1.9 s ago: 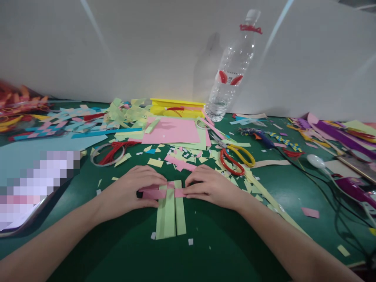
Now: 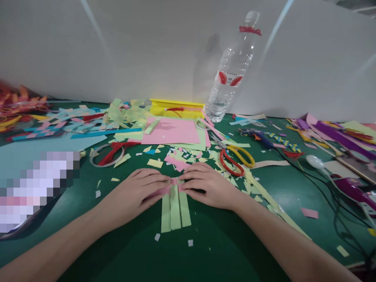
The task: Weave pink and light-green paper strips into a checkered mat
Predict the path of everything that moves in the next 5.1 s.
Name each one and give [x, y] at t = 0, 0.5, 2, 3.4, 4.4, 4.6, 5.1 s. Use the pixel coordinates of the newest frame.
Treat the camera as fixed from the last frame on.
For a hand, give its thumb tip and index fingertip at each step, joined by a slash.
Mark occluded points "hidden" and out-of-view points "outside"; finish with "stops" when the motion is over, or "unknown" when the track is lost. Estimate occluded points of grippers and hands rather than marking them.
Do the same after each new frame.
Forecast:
folded pink paper strip: [179, 163] [179, 163] [191, 153] [199, 181] [206, 170] [208, 169] [212, 176]
left hand: [164, 197]/[173, 188] [163, 196]/[173, 191] [162, 195]/[171, 192] [161, 194]/[172, 191] [166, 203]/[175, 194] [166, 203]/[175, 194] [164, 208]/[175, 192]
right hand: [186, 192]/[179, 190] [187, 191]/[180, 191] [207, 156]/[204, 157] [200, 171]/[197, 171] [207, 161]/[209, 157] [209, 161]/[211, 159] [210, 167]/[210, 165]

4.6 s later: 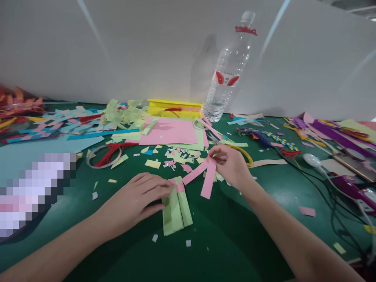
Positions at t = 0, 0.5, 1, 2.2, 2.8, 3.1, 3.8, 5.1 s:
folded pink paper strip: [206, 169] [210, 176] [200, 190] [184, 207] [174, 202] [172, 197] [180, 215] [191, 187]
left hand: [164, 204]/[173, 194] [162, 209]/[172, 193] [161, 208]/[171, 193] [163, 208]/[170, 194] [158, 199]/[173, 192] [158, 198]/[172, 192] [161, 201]/[170, 196] [162, 202]/[174, 191]
right hand: [207, 161]/[209, 158] [207, 167]/[208, 165] [199, 179]/[199, 175] [194, 190]/[192, 187] [190, 195]/[192, 191] [183, 202]/[188, 191] [179, 210]/[175, 204] [195, 176]/[192, 180]

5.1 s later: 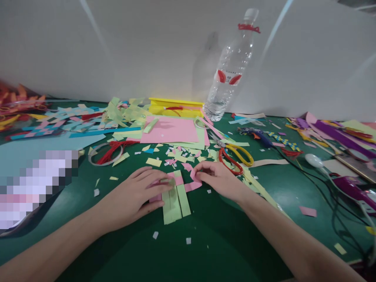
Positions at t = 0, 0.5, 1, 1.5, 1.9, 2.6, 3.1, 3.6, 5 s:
pink and light-green woven paper mat: [175, 197] [175, 198] [175, 198] [176, 199] [179, 189] [177, 200] stops
left hand: [162, 199]/[174, 189] [163, 203]/[175, 189] [164, 203]/[178, 190] [168, 204]/[178, 190] [187, 220]/[190, 204] [174, 194]/[184, 177] [170, 193]/[181, 177] stops
right hand: [196, 175]/[193, 178] [193, 178]/[193, 183] [196, 180]/[194, 183] [196, 181]/[195, 185] [196, 181]/[196, 182] [197, 184]/[197, 183] [197, 186]/[198, 185] [198, 191]/[198, 189] [186, 190]/[188, 190]

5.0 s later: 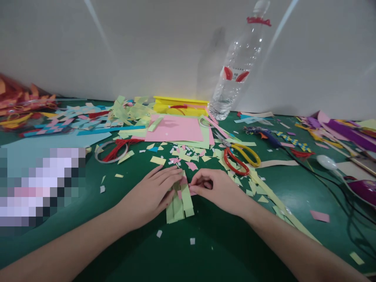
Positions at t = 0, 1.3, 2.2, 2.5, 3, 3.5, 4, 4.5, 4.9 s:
folded pink paper strip: [192, 189] [191, 189] [192, 191] [190, 190] [186, 190] [183, 189] [180, 188] [175, 189] [174, 190]
left hand: [173, 191]/[185, 179] [174, 189]/[172, 196] [173, 185]/[182, 186] [173, 187]/[182, 186] [173, 207]/[184, 178] [168, 215]/[180, 175] [171, 216]/[182, 177] stops
right hand: [190, 189]/[192, 190] [193, 189]/[193, 182] [191, 198]/[192, 194] [187, 200]/[187, 187] [200, 200]/[198, 186] [197, 196]/[200, 190] [194, 197]/[193, 186] [193, 199]/[191, 187] [194, 195]/[192, 192]

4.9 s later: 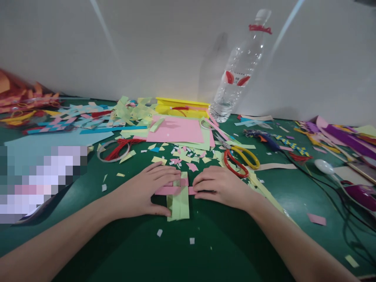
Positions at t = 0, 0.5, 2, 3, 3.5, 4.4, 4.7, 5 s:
right hand: [195, 196]/[192, 193] [194, 193]/[193, 191] [196, 193]/[192, 184] [191, 189]/[190, 183] [190, 189]/[192, 186] [191, 188]/[195, 185] [195, 182]/[195, 184] [194, 194]/[193, 186]

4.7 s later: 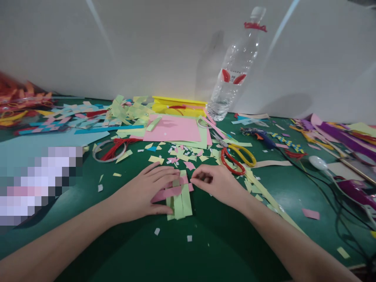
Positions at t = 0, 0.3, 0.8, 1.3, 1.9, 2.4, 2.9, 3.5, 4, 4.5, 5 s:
pink and light-green woven paper mat: [180, 199] [180, 200] [178, 198] [181, 197] [181, 198] [178, 195] [175, 193] [174, 193] [174, 192] [175, 194] [176, 195]
folded pink paper strip: [175, 191] [174, 192] [173, 193] [175, 190] [174, 191] [172, 188] [168, 185] [163, 184] [163, 181] [166, 181] [181, 184]
left hand: [174, 214]/[183, 180] [174, 211]/[183, 179] [167, 210]/[178, 179] [171, 203]/[181, 177] [178, 211]/[176, 176] [175, 207]/[175, 176] [169, 199]/[171, 174] [161, 189]/[163, 182] [163, 185]/[165, 181] [163, 185]/[168, 171] [167, 199]/[168, 194]
right hand: [192, 181]/[193, 182] [192, 192]/[190, 184] [194, 192]/[191, 187] [195, 187]/[192, 180] [183, 208]/[178, 182] [181, 205]/[176, 180] [177, 179]/[173, 171] [172, 181]/[169, 181] [173, 182]/[168, 180] [176, 181]/[167, 177] [181, 184]/[179, 189]

